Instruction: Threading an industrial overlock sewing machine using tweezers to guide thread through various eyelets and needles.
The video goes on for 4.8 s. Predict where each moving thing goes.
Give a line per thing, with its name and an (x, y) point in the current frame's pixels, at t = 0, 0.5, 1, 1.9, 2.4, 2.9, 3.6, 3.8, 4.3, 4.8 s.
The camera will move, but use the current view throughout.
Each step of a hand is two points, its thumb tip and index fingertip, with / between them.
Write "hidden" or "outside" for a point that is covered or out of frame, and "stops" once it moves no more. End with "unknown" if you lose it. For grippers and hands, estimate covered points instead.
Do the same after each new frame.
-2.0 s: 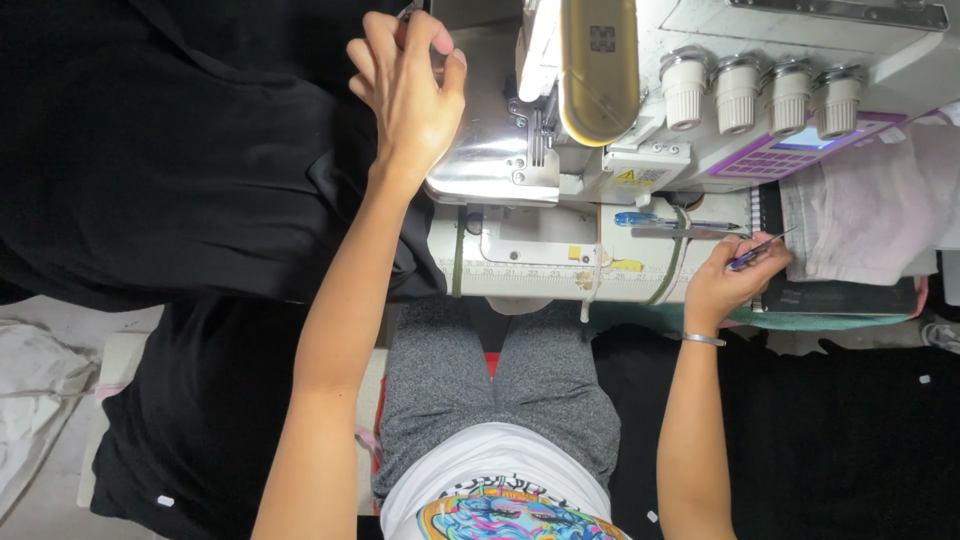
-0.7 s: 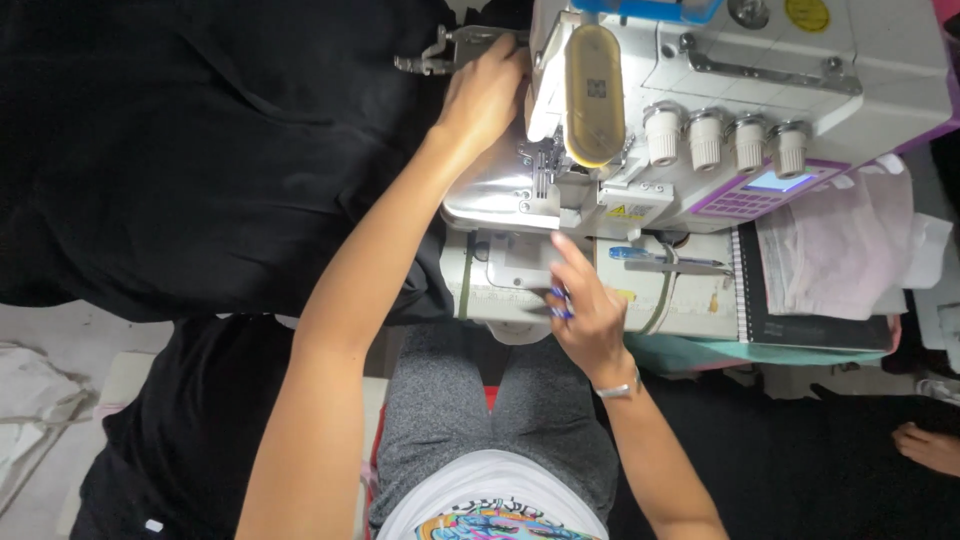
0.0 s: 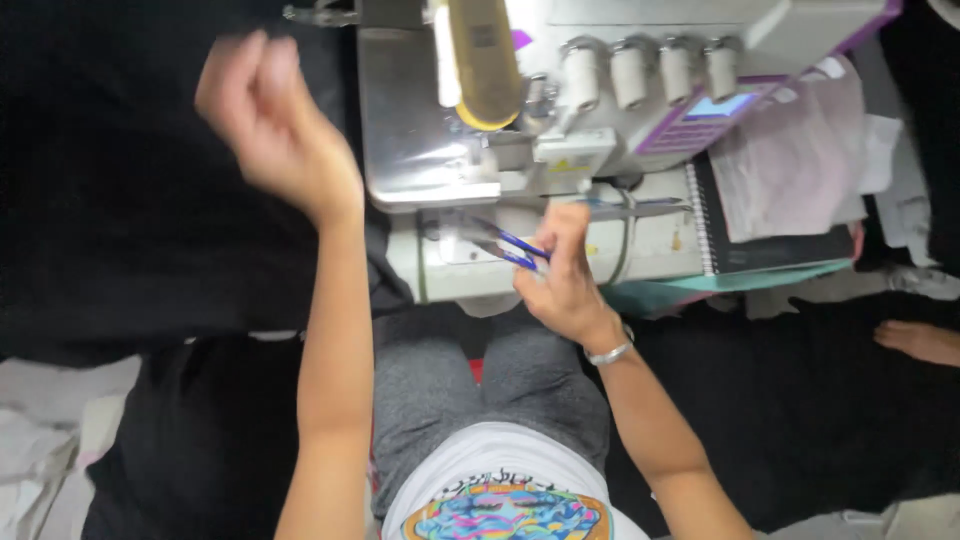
blue thread snips: (510, 247) (596, 286) (588, 273) (623, 223) stops
metal presser foot arm: (319, 15) (319, 15) (319, 15) (319, 15) (319, 15) (464, 118) (471, 135) stops
black fabric panel: (150, 225) (150, 225) (150, 225) (150, 225) (150, 225) (150, 225) (150, 225) (77, 201) (94, 215) (151, 212)
left hand: (300, 72)/(294, 62) (550, 267)/(547, 247) (538, 276)/(546, 268) (336, 56)/(326, 26) (422, 107)/(428, 77) outside (284, 5)/(275, 44) (306, 173)/(285, 163) (442, 184)/(444, 181) (487, 229)/(464, 189)
right hand: (528, 258)/(543, 238) (596, 302)/(601, 302) (552, 302)/(564, 295) (587, 256)/(591, 244) (522, 221)/(523, 217) (454, 154)/(498, 160) (534, 229)/(542, 234) (475, 319)/(475, 323) (436, 238)/(439, 233) (477, 282)/(475, 285)

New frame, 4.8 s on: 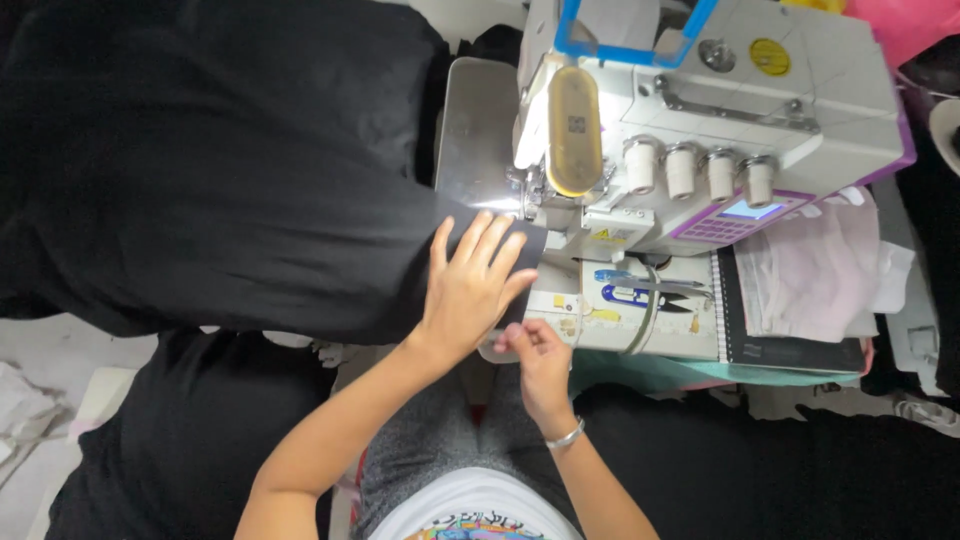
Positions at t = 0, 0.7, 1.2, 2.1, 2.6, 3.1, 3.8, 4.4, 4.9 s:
black fabric panel: (255, 210) (323, 258) stops
black fabric panel: (195, 420) (195, 420) (165, 452) (145, 398) (159, 407) (126, 399) (116, 418) (182, 417) (359, 389)
left hand: (537, 277)/(522, 238) (387, 388)/(390, 386) (297, 346)/(287, 346) (310, 339)/(298, 341) (340, 415)/(339, 409) (295, 375)/(295, 381) (263, 353)/(262, 375) (338, 313)/(332, 308) (253, 335)/(232, 328)
right hand: (510, 325)/(507, 328) (483, 419)/(481, 414) (501, 429)/(499, 422) (474, 414)/(471, 409) (361, 426)/(358, 417) (343, 426)/(343, 413) (340, 427)/(350, 385) (424, 387)/(421, 382) (613, 410)/(619, 403)

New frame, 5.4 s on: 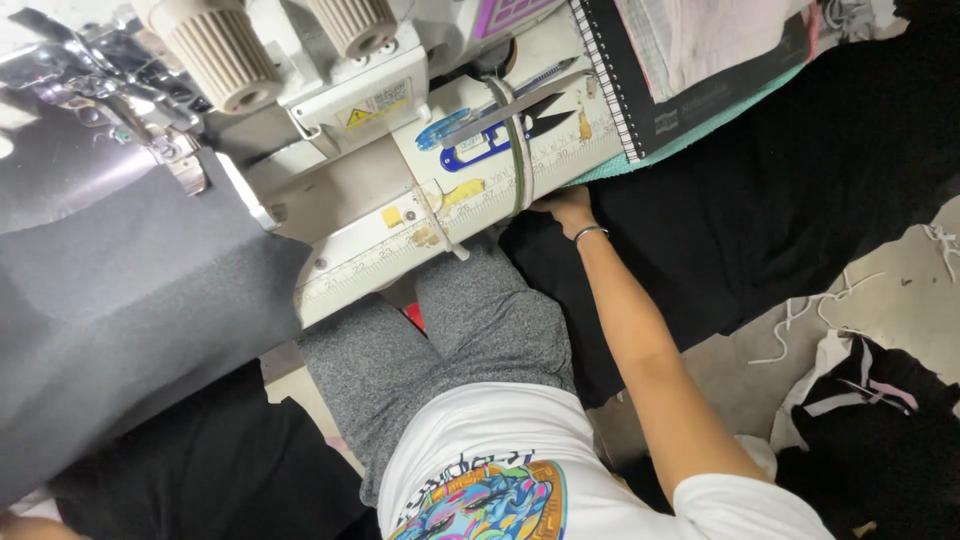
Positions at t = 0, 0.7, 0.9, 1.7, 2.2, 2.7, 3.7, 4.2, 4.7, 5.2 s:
black fabric panel: (127, 322) (127, 322) (127, 322) (127, 322) (127, 322) (127, 322) outside outside outside outside
black fabric panel: (750, 202) (728, 229) (722, 247) (620, 274) (556, 405) (481, 427) outside outside outside outside
left hand: (30, 459)/(32, 455) (362, 358)/(375, 355) (394, 355)/(408, 357) (427, 382)/(426, 365) (525, 404)/(513, 395) unknown
right hand: (524, 202)/(541, 185) (769, 399)/(767, 392) (840, 430)/(839, 411) outside (641, 393)/(634, 365) (903, 364)/(906, 370) (300, 266)/(302, 257) (327, 318)/(335, 296) (348, 330)/(349, 325) (303, 513)/(328, 506)

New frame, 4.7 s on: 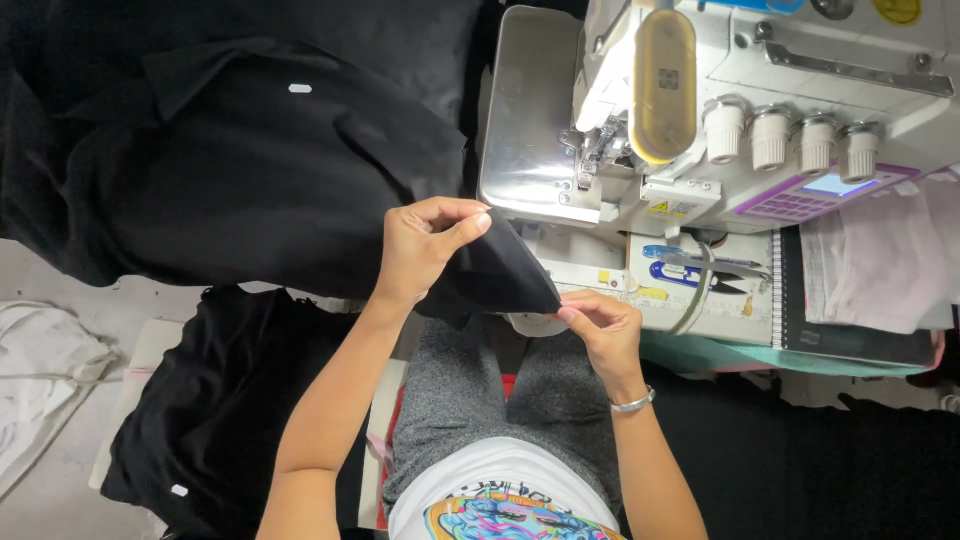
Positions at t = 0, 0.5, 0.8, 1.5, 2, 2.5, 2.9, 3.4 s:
black fabric panel: (225, 240) (232, 233) (258, 241) (317, 209) (308, 206) (294, 214) (276, 212) (205, 253)
black fabric panel: (262, 165) (282, 149) (284, 158) (347, 151) (339, 148) (319, 151) (312, 156) (385, 242)
left hand: (490, 218)/(485, 209) (532, 189)/(511, 174) (556, 123)/(540, 131) (571, 194)/(563, 178) (557, 158)/(558, 142) (476, 121)/(455, 80) (516, 317)/(537, 304) (378, 153)/(378, 135)
right hand: (559, 308)/(561, 306) (541, 352)/(554, 359) (546, 247)/(567, 250) (572, 294)/(583, 298) (585, 250)/(581, 245) (576, 243)/(578, 209) (584, 249)/(567, 237) (580, 357)/(579, 352)

